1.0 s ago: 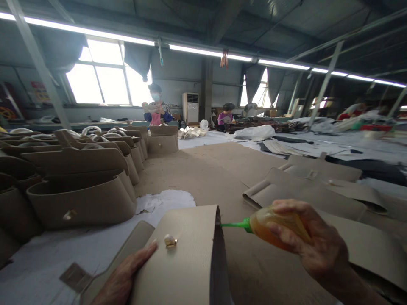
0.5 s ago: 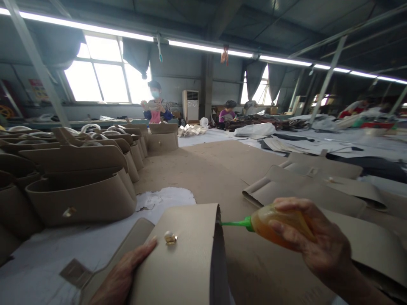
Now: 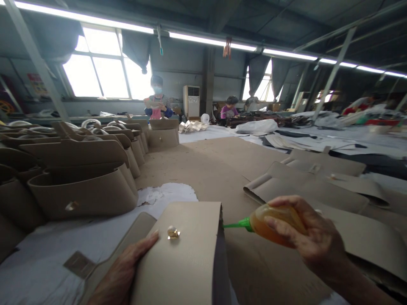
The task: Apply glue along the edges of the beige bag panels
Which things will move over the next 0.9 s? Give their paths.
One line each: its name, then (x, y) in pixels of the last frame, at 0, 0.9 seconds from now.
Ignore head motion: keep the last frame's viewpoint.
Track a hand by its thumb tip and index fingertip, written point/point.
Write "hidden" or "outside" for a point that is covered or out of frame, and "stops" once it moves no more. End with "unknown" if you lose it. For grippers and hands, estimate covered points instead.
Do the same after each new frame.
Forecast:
amber glue bottle with green nozzle: (273, 225) (287, 255)
right hand: (272, 215)/(274, 209) (282, 240)/(286, 233)

